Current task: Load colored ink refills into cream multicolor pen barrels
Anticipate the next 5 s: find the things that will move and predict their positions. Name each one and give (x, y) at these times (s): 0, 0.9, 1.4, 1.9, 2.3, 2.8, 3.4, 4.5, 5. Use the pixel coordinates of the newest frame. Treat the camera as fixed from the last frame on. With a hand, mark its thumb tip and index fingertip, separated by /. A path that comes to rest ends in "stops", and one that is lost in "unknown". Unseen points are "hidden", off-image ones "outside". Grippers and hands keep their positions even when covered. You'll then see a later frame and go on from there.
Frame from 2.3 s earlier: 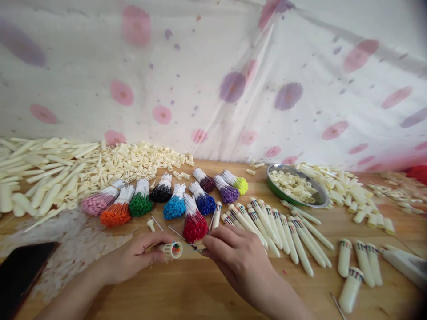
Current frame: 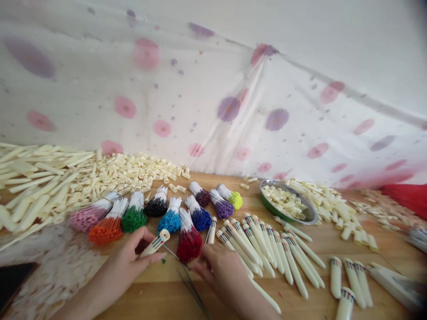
cream multicolor pen barrel: (155, 244) (166, 256) (162, 245) (152, 252) (140, 241) (157, 246) (161, 264) (167, 271) (165, 261)
blue ink refill: hidden hidden (206, 242) (183, 269) (179, 255) (202, 233) (195, 278) (178, 278) hidden
left hand: (163, 251)/(154, 248) (175, 261)/(167, 261) (168, 249)/(168, 249) (170, 257)/(165, 264) (159, 241)/(151, 257) (166, 249)/(168, 236) (164, 259)/(171, 261) (161, 266)/(176, 264) (159, 265)/(178, 252)
right hand: (194, 265)/(200, 264) (199, 213)/(199, 211) (219, 248)/(224, 266) (195, 275)/(201, 291) (204, 252)/(184, 249) (228, 227)/(224, 229) (227, 295)/(225, 295) (179, 297)/(179, 297) (188, 266)/(192, 267)

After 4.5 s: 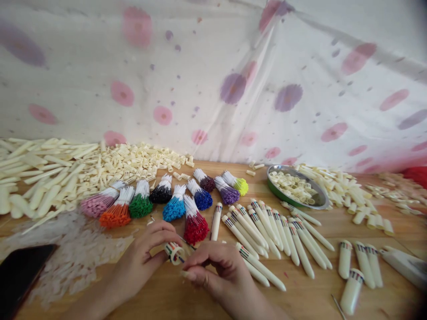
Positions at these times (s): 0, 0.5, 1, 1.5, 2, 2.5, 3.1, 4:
cream multicolor pen barrel: (173, 252) (171, 243) (174, 250) (176, 254) (163, 244) (170, 259) (174, 266) (174, 257)
teal metal tweezers: (199, 281) (199, 281) (199, 281) (199, 281) (200, 263) (201, 245) (195, 259) (197, 257)
left hand: (168, 248)/(182, 246) (166, 247)/(183, 236) (169, 251)/(186, 236) (169, 254)/(190, 240) (165, 250)/(167, 243) (167, 261)/(178, 258) (171, 268)/(181, 278) (172, 264)/(186, 251)
right hand: (184, 276)/(184, 276) (194, 248)/(198, 249) (199, 258)/(185, 257) (194, 257)/(186, 267) (199, 268)/(199, 256) (214, 247)/(204, 240) (211, 261)/(199, 254) (211, 254)/(200, 259)

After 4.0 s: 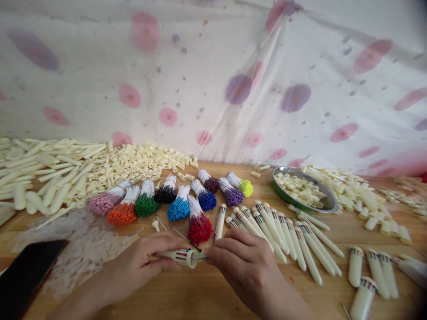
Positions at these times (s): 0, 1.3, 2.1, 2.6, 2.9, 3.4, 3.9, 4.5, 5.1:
cream multicolor pen barrel: (179, 256) (181, 267) (176, 256) (171, 251) (166, 239) (167, 236) (170, 239) (179, 251) (181, 247)
teal metal tweezers: (202, 257) (202, 269) (200, 265) (211, 239) (197, 249) (212, 272) stops
left hand: (176, 262)/(190, 251) (177, 271)/(193, 260) (176, 261)/(186, 248) (175, 256)/(172, 249) (169, 243)/(165, 236) (173, 240)/(169, 235) (176, 243)/(173, 239) (190, 245)/(189, 244) (189, 242)/(190, 238)
right hand: (215, 254)/(204, 259) (217, 270)/(208, 265) (221, 270)/(208, 264) (222, 243)/(217, 241) (205, 253)/(205, 251) (221, 190)/(220, 193) (210, 183)/(211, 180) (219, 196)/(219, 193) (217, 191)/(218, 187)

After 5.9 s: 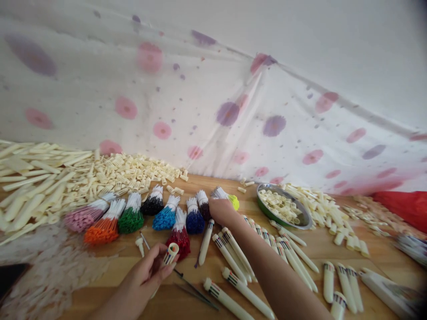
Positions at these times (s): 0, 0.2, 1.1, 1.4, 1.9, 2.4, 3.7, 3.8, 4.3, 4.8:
cream multicolor pen barrel: (167, 260) (166, 261) (165, 257) (165, 257) (169, 265) (172, 271) (171, 268) (171, 267) (161, 257) (162, 257)
teal metal tweezers: (198, 294) (198, 294) (198, 294) (198, 294) (198, 294) (198, 294) (198, 294) (198, 294) (189, 286) (219, 247)
brown ink refill: hidden hidden (200, 246) (205, 249) (200, 259) (190, 269) hidden hidden hidden hidden
left hand: (175, 261)/(175, 259) (176, 260)/(176, 259) (160, 261)/(167, 254) (160, 262)/(169, 255) (163, 272)/(174, 263) (167, 277)/(178, 268) (165, 274)/(176, 265) (164, 273)/(175, 264) (156, 264)/(164, 254) (156, 261)/(163, 253)
right hand: (207, 212)/(209, 205) (210, 215)/(211, 212) (222, 243)/(220, 250) (228, 245)/(225, 252) (217, 256)/(216, 267) (195, 271)/(194, 276) (188, 257)/(187, 273) (188, 259)/(188, 275) (190, 295)/(195, 278) (225, 254)/(217, 250)

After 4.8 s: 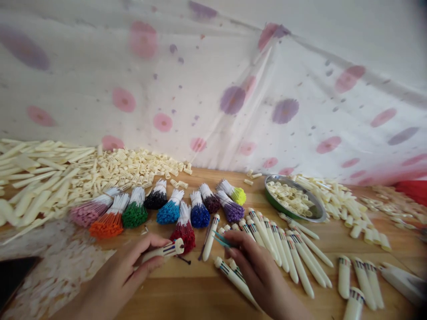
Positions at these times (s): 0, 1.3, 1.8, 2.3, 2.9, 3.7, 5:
cream multicolor pen barrel: (165, 252) (177, 269) (182, 281) (184, 288) (183, 289) (177, 280) (185, 300)
teal metal tweezers: (224, 242) (206, 270) (206, 283) (211, 298) (214, 301) (212, 298) (215, 303)
left hand: (159, 256)/(166, 247) (168, 270)/(178, 263) (173, 281)/(185, 278) (172, 288)/(180, 281) (173, 290)/(180, 280) (173, 284)/(172, 279) (175, 295)/(188, 288)
right hand: (230, 249)/(222, 245) (214, 268)/(213, 277) (214, 282)/(217, 289) (217, 293)/(214, 299) (220, 293)/(216, 302) (218, 297)/(217, 302) (221, 304)/(217, 308)

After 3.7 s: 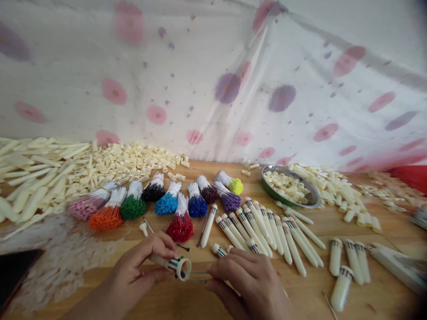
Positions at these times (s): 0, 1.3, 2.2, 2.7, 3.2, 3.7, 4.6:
cream multicolor pen barrel: (173, 265) (182, 282) (164, 234) (165, 236) (166, 237) (167, 238) (167, 240)
teal metal tweezers: (202, 276) (205, 281) (189, 258) (198, 264) stops
left hand: (170, 269)/(168, 265) (172, 279)/(185, 272) (165, 236)/(167, 232) (165, 239)/(168, 234) (167, 240)/(170, 237) (167, 241)/(170, 238) (162, 241)/(169, 232)
right hand: (212, 277)/(211, 283) (215, 284)/(211, 287) (191, 266)/(196, 262) (230, 198)/(234, 200) (225, 200)/(225, 200) (227, 195)/(229, 203) (234, 226)/(245, 246)

